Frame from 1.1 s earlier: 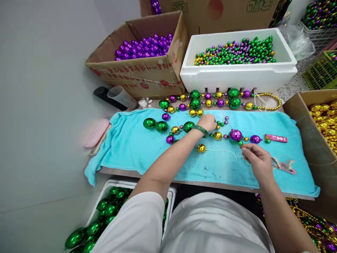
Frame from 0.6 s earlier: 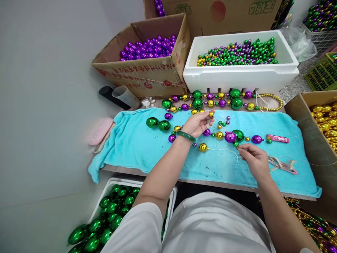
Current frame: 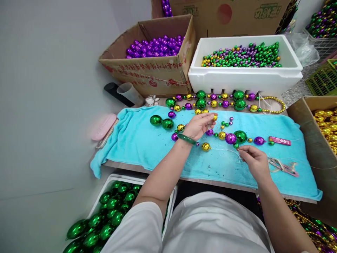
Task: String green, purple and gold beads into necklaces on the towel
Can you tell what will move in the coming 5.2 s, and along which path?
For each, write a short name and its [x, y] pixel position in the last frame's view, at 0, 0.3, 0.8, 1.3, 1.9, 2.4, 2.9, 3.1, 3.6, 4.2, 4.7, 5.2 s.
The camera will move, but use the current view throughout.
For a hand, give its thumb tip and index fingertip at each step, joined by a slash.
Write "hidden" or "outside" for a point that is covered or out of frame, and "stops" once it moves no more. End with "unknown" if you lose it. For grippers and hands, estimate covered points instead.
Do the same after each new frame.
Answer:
partly strung bead necklace: [221, 136] [221, 136] [221, 136] [221, 136] [221, 136] [221, 136] [221, 136] [221, 136] [221, 136] [221, 136] [221, 136] [207, 132]
long beading needle with thread: [224, 129] [221, 133] [218, 136] [206, 137] [211, 137] [218, 138] [219, 138] [220, 139] [215, 135] [240, 138] [259, 111] [298, 115]
large green oval bead: [168, 124] [168, 124] [171, 122] [191, 120] [195, 121] [207, 125] [209, 128] [211, 130] [220, 142] [226, 148] [230, 145] [242, 149]
medium purple bead: [231, 138] [229, 140] [225, 142] [218, 147] [220, 145] [223, 143] [223, 143] [223, 144] [224, 153] hidden hidden [221, 146]
small gold bead: [215, 117] [223, 133] [217, 136] [210, 141] [214, 139] [217, 136] [218, 136] hidden hidden hidden hidden [210, 147]
small green bead: [236, 145] [234, 147] [230, 149] [225, 153] [227, 151] [229, 150] [228, 148] [228, 149] hidden hidden hidden [214, 147]
left hand: [215, 117]/[218, 117] [205, 124]/[206, 123] [177, 122]/[172, 120] [187, 117]/[190, 116] [195, 120]/[190, 115] [212, 132]/[194, 112] [214, 137]/[197, 114] [217, 138]/[203, 119] [217, 135]/[218, 135] [240, 140]/[246, 143] [232, 153]/[232, 131] [198, 147]/[200, 146]
right hand: [239, 151]/[238, 150] [235, 151]/[235, 150] [233, 153]/[233, 153] [227, 156]/[228, 158] [229, 155]/[230, 156] [231, 154]/[231, 154] [230, 151]/[230, 151] [229, 152]/[230, 148] [228, 157]/[228, 155] [228, 149]/[230, 146] [247, 134]/[243, 135] [288, 139]/[281, 139]

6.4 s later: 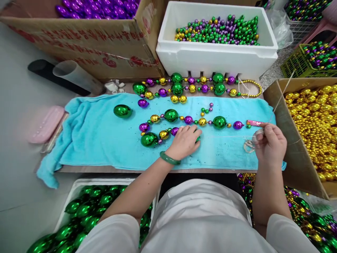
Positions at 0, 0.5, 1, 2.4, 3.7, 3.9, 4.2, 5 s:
long beading needle with thread: [282, 95] [232, 115] [221, 124] [217, 129] [205, 125] [204, 124] [203, 123] [208, 118]
medium gold bead: [183, 99] [183, 99] [183, 99] [183, 99] [180, 97] [183, 99] [183, 101] [213, 124]
small light purple bead: [211, 105] [208, 99] [205, 93] [210, 116] [212, 134] [212, 134] [212, 135] [217, 131]
left hand: [200, 142]/[201, 136] [214, 105]/[213, 104] [203, 91]/[207, 92] [198, 107]/[199, 95] [175, 94]/[182, 95] [177, 95]/[185, 98] [178, 97]/[184, 99] [208, 130]/[212, 117]
right hand: [265, 126]/[259, 127] [233, 131]/[230, 129] [226, 136]/[222, 134] [221, 138]/[219, 137] [216, 140]/[213, 140] [216, 140]/[213, 140] [216, 141]/[213, 140] [219, 135]/[219, 137]

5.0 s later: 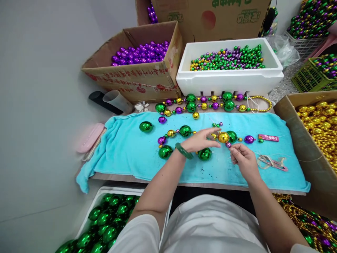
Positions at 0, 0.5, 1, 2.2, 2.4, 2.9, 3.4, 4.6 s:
long beading needle with thread: [220, 132] [231, 130] [219, 130] [217, 130] [218, 131] [219, 133] [217, 131] [213, 135]
medium purple bead: [162, 119] [162, 119] [162, 119] [162, 119] [162, 119] [162, 119] [167, 118] [200, 123]
medium gold bead: [224, 137] [233, 135] [227, 138] [224, 139] [224, 138] [224, 138] [224, 138] [219, 141]
small light purple bead: [229, 145] [238, 142] [233, 144] [230, 145] [230, 145] [228, 145] [229, 144] [225, 147]
small green bead: [214, 124] [216, 123] [208, 114] [204, 116] [208, 119] [217, 131] [217, 131] [212, 136]
left hand: [220, 143]/[223, 131] [216, 125]/[219, 124] [205, 114]/[210, 111] [203, 115]/[207, 113] [207, 117]/[211, 117] [212, 123]/[214, 123] [175, 120]/[174, 117] [198, 122]/[202, 117]
right hand: [231, 148]/[231, 151] [240, 146]/[240, 149] [236, 148]/[235, 151] [233, 148]/[233, 151] [232, 148]/[232, 151] [230, 148]/[230, 149] [232, 147]/[231, 147] [228, 151]/[229, 150]

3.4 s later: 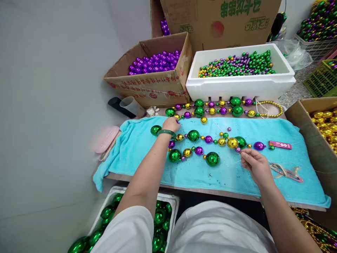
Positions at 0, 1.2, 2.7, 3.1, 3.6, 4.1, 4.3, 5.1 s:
partly strung bead necklace: [204, 143] [204, 143] [216, 150] [213, 148] [209, 147] [209, 146] [212, 148] [210, 150]
long beading needle with thread: [225, 136] [222, 140] [258, 127] [271, 132] [291, 132] [288, 137] [251, 152] [221, 150]
large green oval bead: [212, 159] [212, 159] [212, 159] [212, 159] [210, 158] [208, 158] [207, 157] [202, 158]
medium purple bead: [176, 122] [211, 129] [241, 156] [245, 158] [249, 153] [232, 171] stops
medium gold bead: [233, 143] [228, 146] [235, 162] [235, 162] [237, 161] [221, 161] stops
small gold bead: [221, 134] [221, 134] [221, 134] [222, 134] [216, 141] [209, 149] [209, 146] [204, 133]
small light purple bead: [238, 150] [234, 153] hidden [213, 159] stops
small green bead: [226, 136] [221, 141] hidden hidden [227, 167] stops
left hand: [184, 124]/[183, 121] [208, 127]/[211, 122] [242, 113]/[246, 110] [222, 136]/[225, 135] [236, 161]/[237, 158] [210, 153]/[210, 148] [211, 148]/[213, 144] [201, 132]/[206, 128]
right hand: [241, 153]/[240, 153] [238, 157]/[239, 156] [245, 148]/[243, 149] [256, 145]/[256, 146] [268, 144]/[267, 145] [269, 147]/[266, 148] [252, 154]/[250, 151] [234, 165]/[232, 164]

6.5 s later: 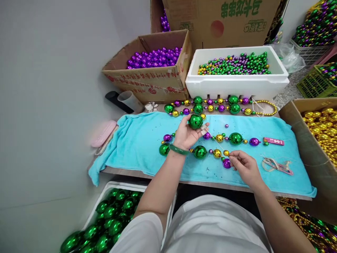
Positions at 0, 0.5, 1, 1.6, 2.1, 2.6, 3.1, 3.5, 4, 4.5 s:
long beading needle with thread: [218, 143] [219, 143] [220, 143] [219, 142] [225, 146] [227, 146] [233, 139] [250, 145] [276, 135] [287, 138]
large green oval bead: [195, 122] [199, 122] [200, 122] [200, 123] [213, 130] [219, 133] [237, 150] [233, 150] [230, 149] [230, 149]
medium purple bead: [227, 163] [227, 163] [227, 163] [227, 163] [227, 163] [227, 163] [227, 163] [228, 161] [230, 159] [215, 144]
left hand: [192, 115]/[198, 118] [194, 115]/[202, 119] [194, 116]/[202, 118] [193, 116]/[204, 119] [209, 126]/[213, 123] [221, 133]/[220, 124] [238, 141]/[244, 141] [257, 149]/[267, 143] [232, 162]/[231, 156] [214, 164]/[214, 154]
right hand: [230, 157]/[229, 158] [231, 158]/[230, 159] [233, 158]/[231, 159] [233, 158]/[231, 158] [232, 155]/[230, 155] [232, 153]/[231, 154] [245, 153]/[244, 148] [246, 152]/[245, 156] [268, 145]/[263, 146] [269, 143]/[266, 145]

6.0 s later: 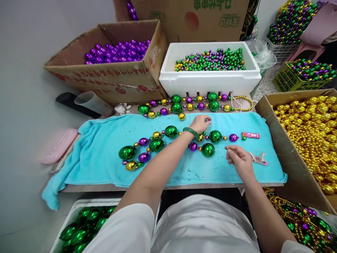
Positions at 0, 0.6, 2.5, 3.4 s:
long beading needle with thread: [225, 142] [214, 136] hidden [217, 154]
small light purple bead: [209, 120] [203, 115] hidden hidden
left hand: [210, 123]/[213, 122] [200, 115]/[206, 114] outside [205, 56]/[206, 57]
right hand: [228, 150]/[226, 149] [223, 152]/[220, 153] unknown

